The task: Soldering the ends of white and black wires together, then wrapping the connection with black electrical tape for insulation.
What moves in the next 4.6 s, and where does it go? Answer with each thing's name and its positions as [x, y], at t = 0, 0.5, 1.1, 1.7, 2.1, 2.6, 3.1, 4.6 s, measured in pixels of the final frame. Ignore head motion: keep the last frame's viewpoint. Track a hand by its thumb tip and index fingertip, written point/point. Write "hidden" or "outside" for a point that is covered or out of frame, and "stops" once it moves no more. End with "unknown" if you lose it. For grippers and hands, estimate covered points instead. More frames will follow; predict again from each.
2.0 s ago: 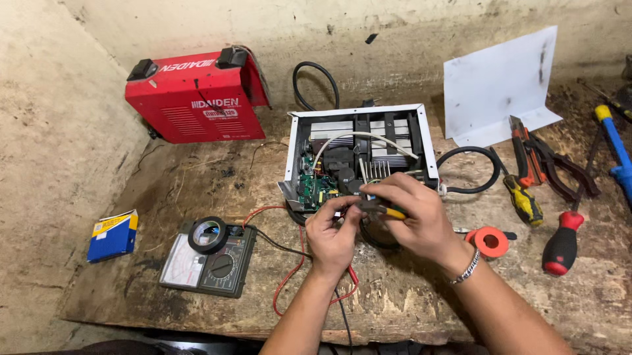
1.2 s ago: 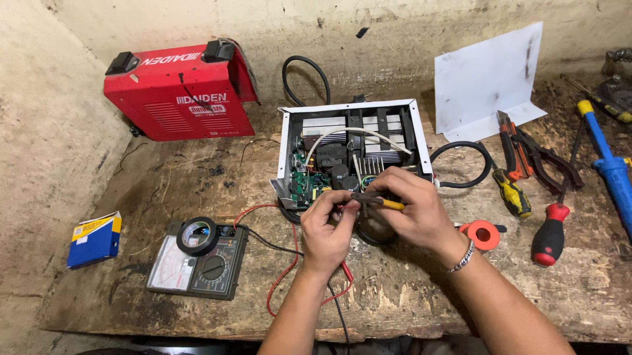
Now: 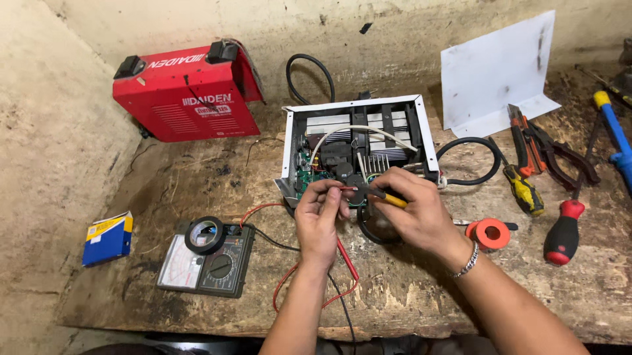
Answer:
yellow-handled pliers: [388, 198] [390, 199] [394, 197] [383, 205] [361, 222] [361, 200] [359, 200] [355, 203]
short thin red wire: [347, 188] [356, 192] [361, 196] [317, 182] [329, 183] [330, 185] stops
left hand: [334, 189]/[339, 185] [347, 194]/[348, 190] [367, 205]/[353, 190] [314, 188]/[315, 184] [325, 188]/[326, 185] stops
right hand: [373, 199]/[370, 191] [367, 196]/[366, 186] [379, 191]/[377, 182] [367, 208]/[372, 211] [363, 231]/[377, 239] [362, 208]/[363, 205] [359, 207]/[360, 204] [359, 212]/[374, 214]

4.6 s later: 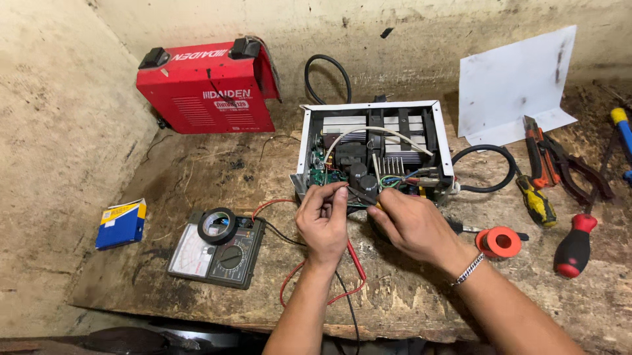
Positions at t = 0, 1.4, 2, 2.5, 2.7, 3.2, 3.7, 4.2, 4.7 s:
yellow-handled pliers: [370, 201] [374, 198] [377, 196] [625, 126] [571, 143] [537, 161] [502, 180] stops
short thin red wire: [346, 185] [350, 188] [350, 186] [360, 196] [363, 194] [364, 198] [374, 206] stops
left hand: [343, 188]/[345, 183] [345, 190]/[352, 187] [347, 191]/[351, 187] [356, 201]/[361, 198] [362, 202]/[363, 198] [363, 204]/[361, 199] [371, 206]/[371, 204] [376, 210]/[376, 207] [369, 205]/[363, 185]
right hand: [372, 211]/[386, 214] [381, 210]/[390, 207] [377, 205]/[401, 208] [617, 95]/[607, 150] [564, 124]/[563, 164] [476, 153]/[474, 150] [381, 206]/[378, 202] [385, 210]/[386, 203] [389, 205]/[391, 202]

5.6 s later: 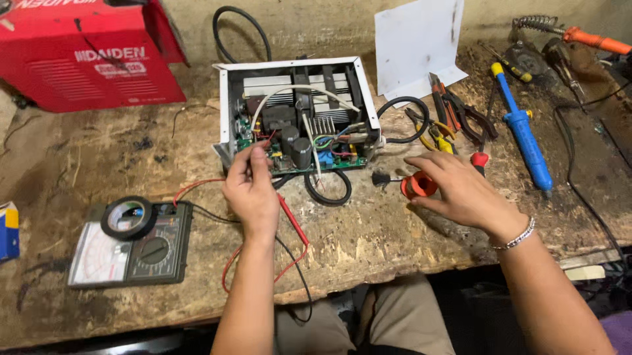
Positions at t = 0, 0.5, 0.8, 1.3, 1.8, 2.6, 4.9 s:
orange solder spool: [420, 185] [393, 157] [334, 174] [286, 185] [300, 200] [378, 101] [381, 107]
short thin red wire: [271, 138] [267, 144] [276, 146] [269, 146] [289, 152] [281, 140] [387, 138]
left hand: [258, 150]/[265, 145] [242, 153]/[265, 157] [251, 154]/[275, 160] [249, 155]/[271, 161] [269, 152]/[287, 165] [266, 151]/[280, 156] [385, 146]/[381, 143]
right hand: [413, 202]/[408, 161] [418, 144]/[398, 146] [333, 196]/[349, 158] [285, 199]/[290, 171] [316, 185]/[307, 188] [378, 107]/[392, 92] [595, 101]/[593, 92]

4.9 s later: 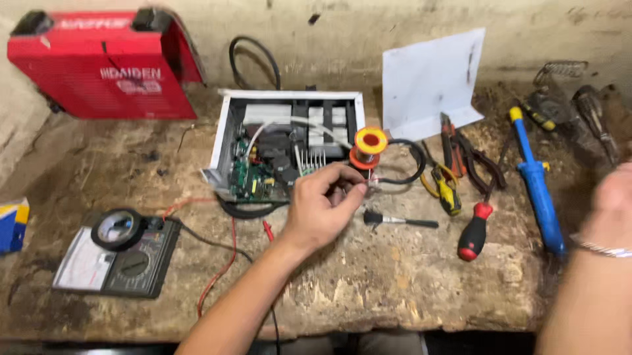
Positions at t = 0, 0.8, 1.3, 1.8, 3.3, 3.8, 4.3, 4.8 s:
orange soldering iron: hidden [520, 187] [448, 198] [436, 198] [493, 210] stops
short thin red wire: [367, 183] [386, 184] [409, 209] [413, 212] [376, 181] stops
left hand: [363, 191]/[362, 188] [380, 188]/[375, 197] [401, 206]/[397, 208] [406, 208]/[405, 203] [367, 186]/[366, 189] stops
right hand: [623, 165]/[620, 154] [538, 223]/[541, 198] [425, 224]/[437, 225] [423, 230]/[426, 225] [534, 218]/[511, 212] [532, 215]/[506, 210] stops

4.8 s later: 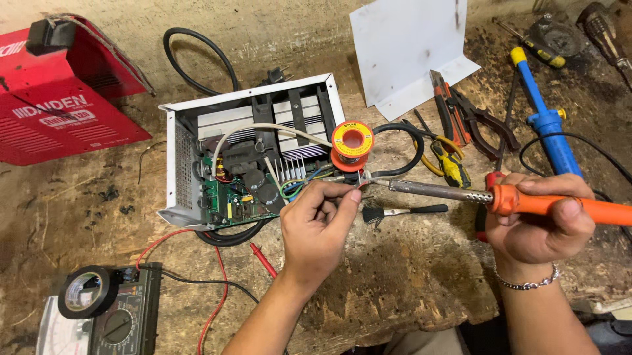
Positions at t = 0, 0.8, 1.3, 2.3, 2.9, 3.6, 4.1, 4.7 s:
short thin red wire: [362, 185] [363, 187] [363, 189] [360, 181] [346, 176] [348, 172] stops
left hand: [353, 194]/[353, 197] [355, 195]/[355, 196] [356, 194]/[356, 195] [353, 191]/[351, 188] [340, 185]/[335, 178] [340, 177]/[335, 171] stops

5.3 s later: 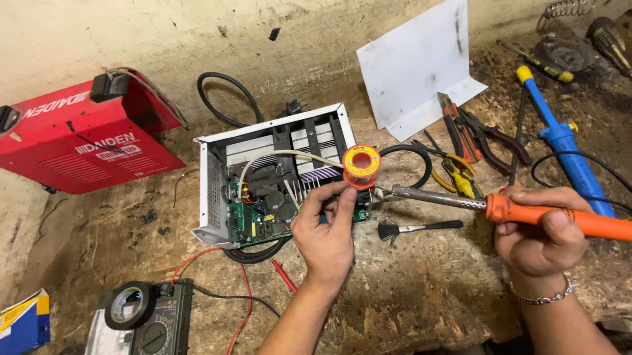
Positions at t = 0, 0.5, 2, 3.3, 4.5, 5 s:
orange soldering iron: [499, 208] [510, 204] [527, 177] [427, 233] [369, 308] [360, 312]
short thin red wire: [357, 186] [357, 189] [361, 279] [294, 267] [295, 264] [298, 263]
left hand: [350, 192]/[345, 186] [348, 195]/[344, 188] [351, 277]/[339, 262] [292, 274]/[293, 275] [289, 273]/[289, 268] [293, 271]/[291, 266]
right hand: [550, 216]/[520, 205] [568, 214]/[536, 200] [579, 188]/[548, 171] [467, 242]/[448, 221] [389, 331]/[386, 300] [377, 337]/[377, 307]

